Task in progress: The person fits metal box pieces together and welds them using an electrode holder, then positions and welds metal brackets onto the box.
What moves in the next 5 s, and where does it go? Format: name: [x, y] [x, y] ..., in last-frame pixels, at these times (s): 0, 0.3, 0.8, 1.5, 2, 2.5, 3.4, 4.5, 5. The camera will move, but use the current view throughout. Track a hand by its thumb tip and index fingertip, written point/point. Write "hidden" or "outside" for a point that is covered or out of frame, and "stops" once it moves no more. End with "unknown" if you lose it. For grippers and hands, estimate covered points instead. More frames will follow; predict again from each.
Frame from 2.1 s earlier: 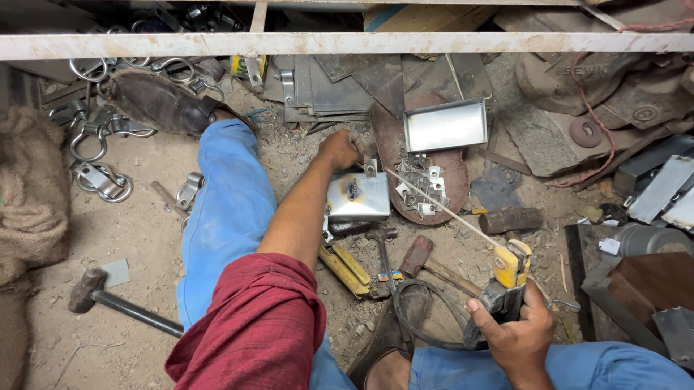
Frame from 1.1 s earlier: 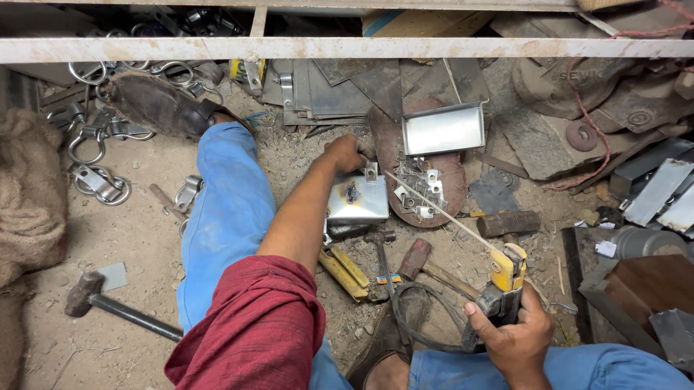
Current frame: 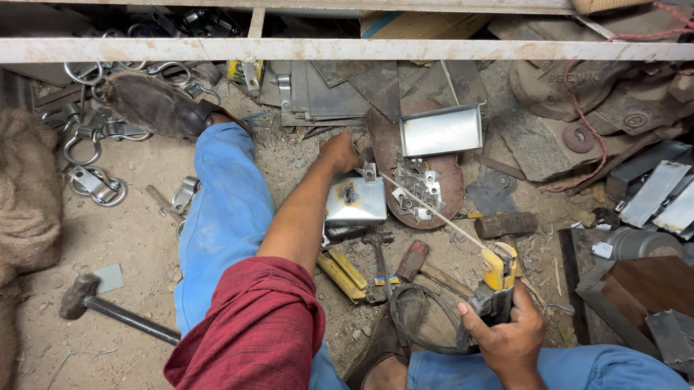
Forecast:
yellow and black electrode holder with welding rod: [496, 283] [501, 284] [488, 281] [489, 282] [491, 280] [489, 278] [497, 278] [438, 273] [419, 282]
left hand: [366, 169]/[360, 156] [362, 165]/[359, 151] [365, 169]/[358, 155] [364, 166]/[359, 153] [364, 167]/[360, 151] [352, 155]/[356, 146] [364, 164]/[357, 152] [432, 318]/[432, 309] [425, 322]/[436, 317]
right hand: [463, 304]/[490, 278] [465, 305]/[491, 285] [457, 304]/[483, 276] [461, 305]/[484, 285] [458, 303]/[485, 276] [457, 303]/[482, 281] [463, 298]/[490, 273] [418, 302]/[447, 248] [406, 315]/[424, 258]

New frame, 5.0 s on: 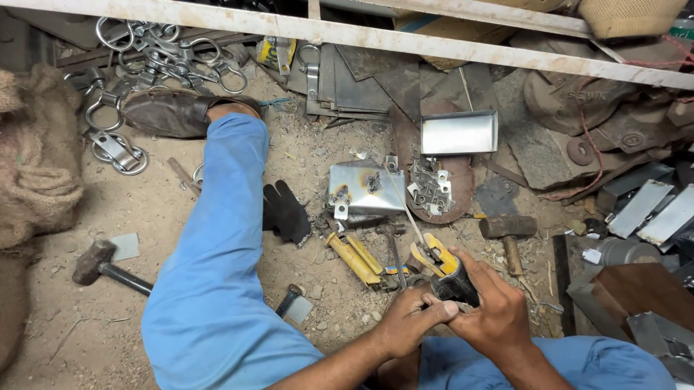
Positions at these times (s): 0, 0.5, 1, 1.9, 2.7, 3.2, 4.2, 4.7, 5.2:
yellow and black electrode holder with welding rod: [447, 271] [448, 280] [440, 278] [441, 279] [453, 285] [448, 281] [470, 295] [468, 290] [466, 288]
left hand: [451, 307]/[458, 306] [455, 317]/[454, 317] [445, 311]/[457, 309] [447, 310]/[460, 307] [455, 322]/[453, 324] [453, 313]/[456, 318] [466, 336]/[455, 339] [462, 330]/[455, 334] [460, 327]/[453, 329]
right hand: [434, 300]/[456, 247] [436, 307]/[459, 259] [436, 307]/[449, 254] [433, 306]/[450, 256] [434, 312]/[468, 267] [436, 305]/[457, 259] [444, 315]/[480, 279] [441, 311]/[477, 274] [443, 308]/[478, 272]

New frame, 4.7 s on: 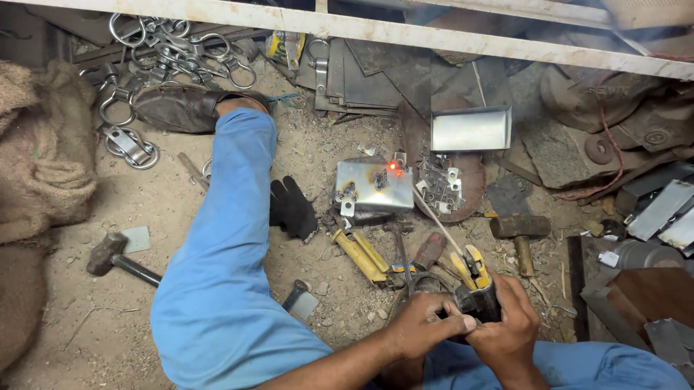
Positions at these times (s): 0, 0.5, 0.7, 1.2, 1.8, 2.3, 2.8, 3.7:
yellow and black electrode holder with welding rod: [476, 284] [475, 282] [475, 282] [476, 282] [474, 282] [476, 282] [580, 256] [548, 251]
left hand: [469, 324]/[461, 327] [467, 321]/[459, 322] [469, 323]/[462, 322] [466, 323]/[465, 319] [468, 321]/[458, 325] [466, 315]/[463, 315] [465, 325]/[472, 294] [461, 336]/[460, 311]
right hand: [448, 304]/[487, 268] [450, 301]/[487, 266] [450, 302]/[486, 266] [451, 300]/[487, 268] [450, 300]/[488, 265] [450, 299]/[491, 268] [540, 270]/[566, 264] [532, 268]/[533, 261]

